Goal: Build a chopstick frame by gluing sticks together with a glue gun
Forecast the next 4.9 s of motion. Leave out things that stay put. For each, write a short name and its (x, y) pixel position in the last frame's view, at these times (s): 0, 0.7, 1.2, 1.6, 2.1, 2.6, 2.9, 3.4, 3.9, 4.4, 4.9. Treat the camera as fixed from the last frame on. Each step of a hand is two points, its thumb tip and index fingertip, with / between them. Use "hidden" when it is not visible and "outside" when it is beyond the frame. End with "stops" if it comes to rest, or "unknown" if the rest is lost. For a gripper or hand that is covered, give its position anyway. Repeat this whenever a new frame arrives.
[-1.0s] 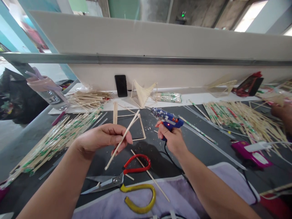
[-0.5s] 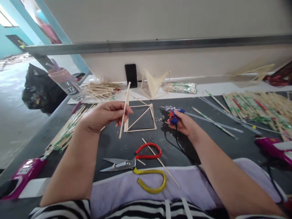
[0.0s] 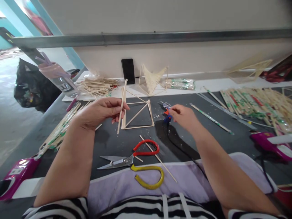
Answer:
blue hot glue gun: (167, 113) (168, 106) stops
single wooden chopstick: (122, 106) (124, 106) (126, 112) stops
left hand: (124, 110)/(128, 110) (128, 107)/(129, 107) (129, 114)/(131, 116) (127, 111)/(128, 115) (128, 111)/(128, 113) (127, 112)/(127, 116) (127, 112)/(127, 116) (126, 113)/(126, 117) stops
right hand: (168, 112)/(168, 114) (155, 127)/(150, 126) (143, 94)/(139, 92) (130, 96)/(129, 98) (132, 96)/(131, 99) (131, 94)/(130, 97) (131, 94)/(130, 97) (129, 94)/(129, 97) stops

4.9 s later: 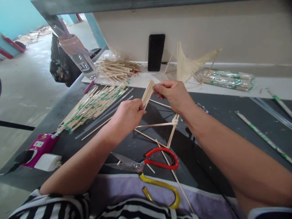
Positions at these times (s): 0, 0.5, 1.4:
left hand: (144, 111)/(142, 113) (141, 117)/(138, 114) (143, 116)/(136, 114)

